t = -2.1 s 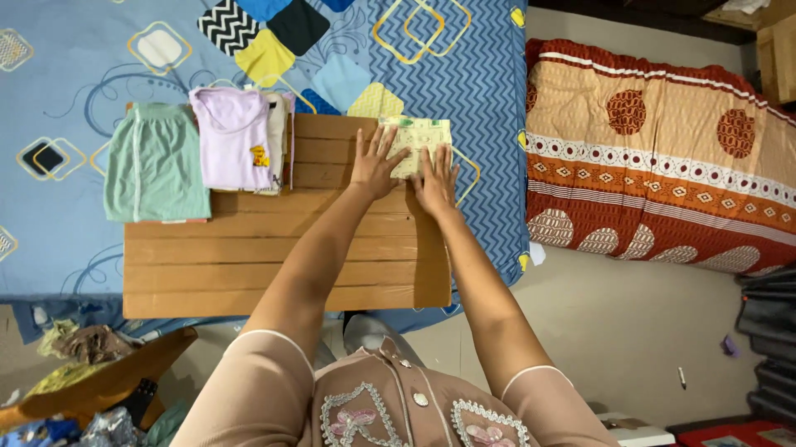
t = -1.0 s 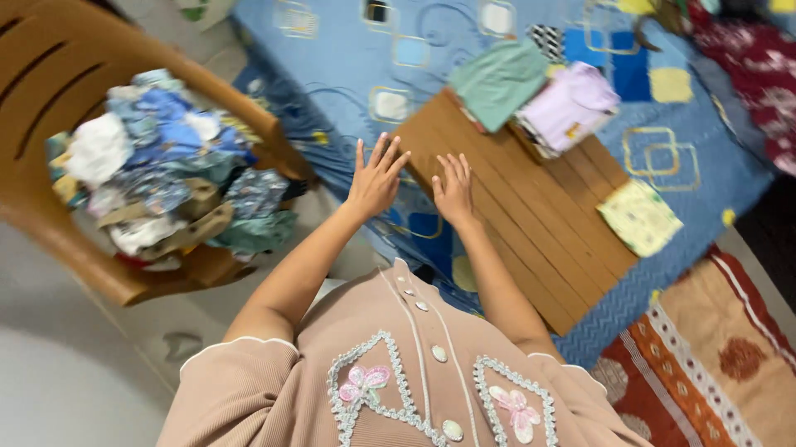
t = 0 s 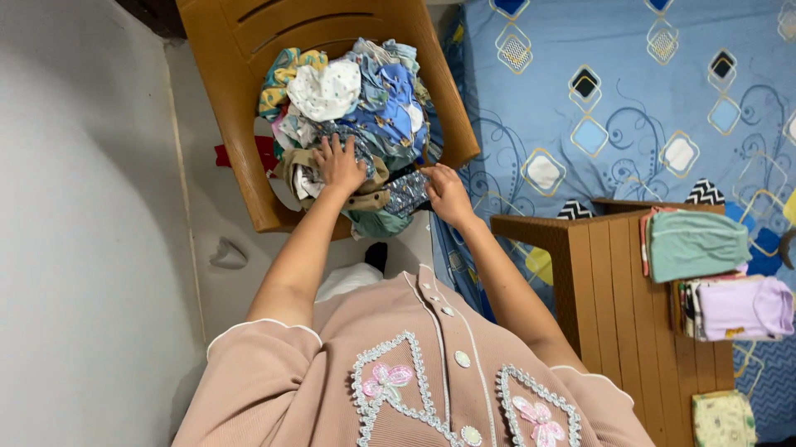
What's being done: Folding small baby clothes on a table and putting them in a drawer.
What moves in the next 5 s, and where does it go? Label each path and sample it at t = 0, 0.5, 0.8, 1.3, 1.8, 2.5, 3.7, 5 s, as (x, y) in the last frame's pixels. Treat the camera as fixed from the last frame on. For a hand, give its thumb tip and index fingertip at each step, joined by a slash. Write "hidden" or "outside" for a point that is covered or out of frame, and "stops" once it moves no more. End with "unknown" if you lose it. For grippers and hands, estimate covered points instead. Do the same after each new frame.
navy patterned baby vest: (350, 159) (355, 166) (351, 161) (411, 129) (553, 223) (733, 365) (761, 422) (671, 408)
left hand: (362, 162)/(351, 137) (362, 137)/(348, 128) (352, 145)/(352, 143) (379, 130)/(392, 99) (523, 175)/(540, 166) outside outside (636, 354)/(650, 341)
right hand: (426, 186)/(424, 170) (416, 170)/(413, 157) (406, 172)/(403, 160) (414, 161)/(453, 114) (606, 233)/(620, 235) (713, 382)/(756, 377) outside/(765, 438) outside

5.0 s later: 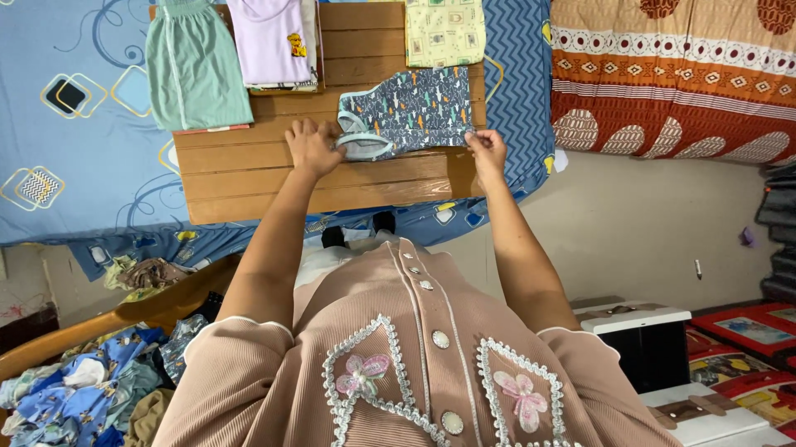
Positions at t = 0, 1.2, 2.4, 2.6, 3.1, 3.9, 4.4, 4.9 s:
navy patterned baby vest: (408, 113) (434, 118) (413, 150) (411, 138) (398, 133) (377, 140) (376, 134) (377, 129)
left hand: (343, 150)/(328, 132) (381, 121)/(378, 108) (320, 155)/(321, 145) (316, 118)/(319, 106) (331, 156)/(323, 154) (313, 167)/(298, 155) (317, 184)/(320, 175) (313, 182)/(317, 166)
right hand: (467, 135)/(473, 136) (498, 87)/(504, 98) (524, 119)/(520, 117) (510, 86)/(505, 83) (463, 125)/(466, 115) (431, 194)/(435, 169) (449, 165)/(446, 168) (431, 157)/(437, 136)

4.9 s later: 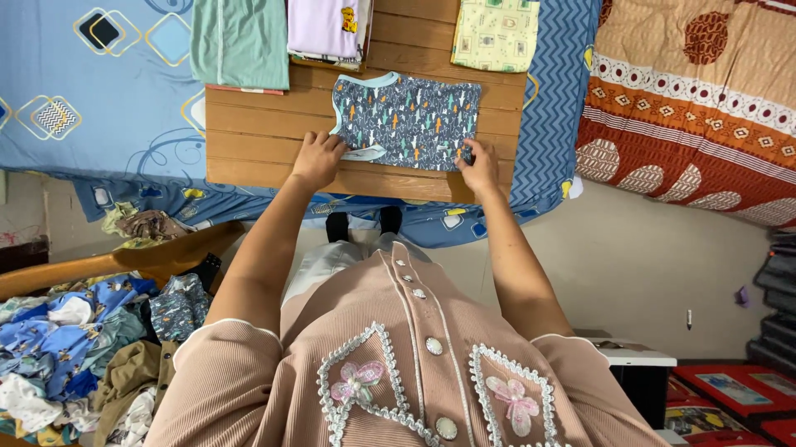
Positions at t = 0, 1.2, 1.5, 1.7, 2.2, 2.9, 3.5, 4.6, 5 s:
navy patterned baby vest: (408, 122) (400, 126) (400, 126) (399, 126) (400, 128) (399, 126) (396, 135) (394, 141) (400, 144)
left hand: (334, 163)/(341, 148) (332, 147)/(325, 143) (334, 150)/(328, 134) (361, 170)/(367, 147) (381, 151)/(373, 151) (357, 131)/(348, 113) (329, 111)/(333, 105) (332, 116)/(317, 121) (330, 107)/(323, 106)
right hand: (456, 160)/(466, 140) (463, 146)/(468, 145) (455, 150)/(472, 136) (423, 159)/(427, 137) (424, 164)/(430, 139) (435, 149)/(444, 125) (466, 122)/(466, 115) (460, 132)/(469, 123) (454, 147)/(454, 141)

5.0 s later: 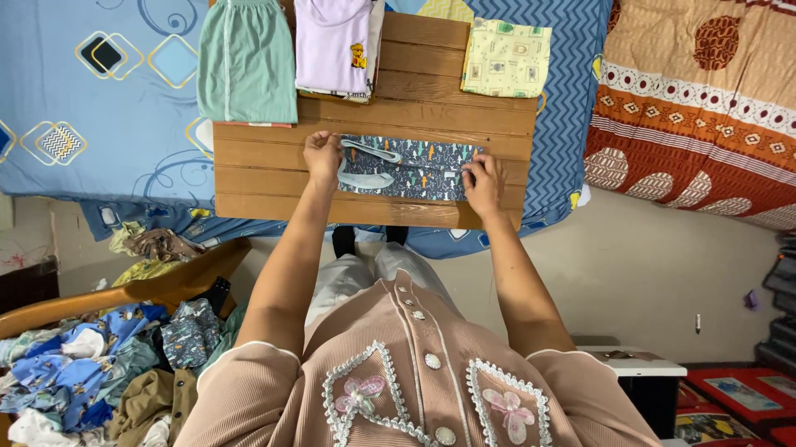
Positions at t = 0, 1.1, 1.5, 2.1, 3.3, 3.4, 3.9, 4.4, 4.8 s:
navy patterned baby vest: (408, 169) (404, 164) (404, 162) (403, 158) (403, 156) (403, 156) (406, 156) (401, 158) (389, 156)
left hand: (336, 132)/(329, 131) (329, 126)/(327, 123) (333, 127)/(327, 116) (337, 151)/(324, 149) (340, 128)/(339, 117) (339, 125)/(338, 117) (343, 137)/(339, 124) (356, 155)/(350, 125) (332, 138)/(339, 129)
right hand: (464, 172)/(463, 166) (463, 173)/(460, 168) (463, 172)/(460, 169) (461, 169)/(460, 163) (466, 162)/(464, 155) (469, 157)/(469, 149) (463, 170)/(462, 159) (454, 161)/(470, 162) (431, 149)/(445, 143)

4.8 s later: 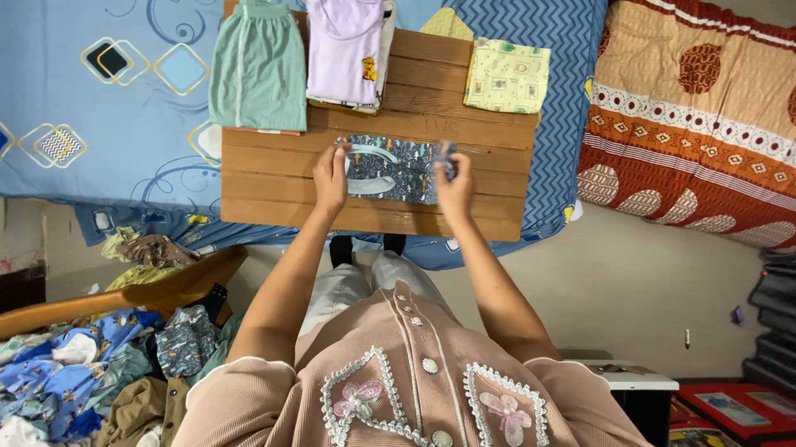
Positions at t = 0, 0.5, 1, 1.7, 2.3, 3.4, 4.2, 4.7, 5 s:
navy patterned baby vest: (396, 169) (370, 165) (368, 166) (355, 170) (371, 170) (363, 69) stops
left hand: (342, 150)/(348, 141) (351, 155)/(343, 139) (365, 180)/(360, 149) (338, 163)/(358, 159) (361, 177)/(365, 143) (339, 21)/(328, 12) (332, 26)/(332, 13) (334, 2)/(333, 1) outside
right hand: (437, 163)/(450, 158) (381, 170)/(388, 147) (388, 172)/(410, 156) (380, 199)/(378, 185) (367, 143)/(367, 103) (385, 54)/(401, 28) (392, 48)/(409, 29) (397, 54)/(411, 35) (390, 48)/(409, 25)

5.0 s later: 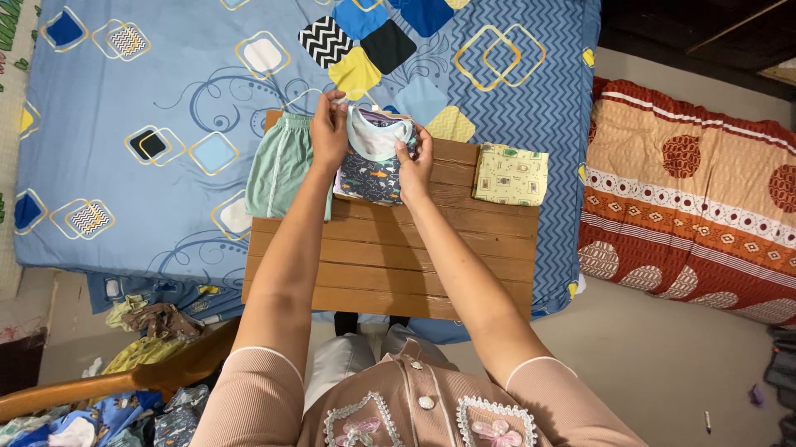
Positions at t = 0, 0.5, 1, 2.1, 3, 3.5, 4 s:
stack of folded tops with lilac vest: (372, 153) (373, 156) (373, 163) (366, 173) stops
left hand: (345, 104)/(343, 97) (338, 159)/(335, 160) (347, 158)/(341, 156) (330, 263)/(326, 235) outside outside outside
right hand: (396, 143)/(412, 124) (396, 147)/(419, 122) (395, 142)/(422, 113) (408, 236)/(420, 210) (287, 403)/(268, 387) outside outside

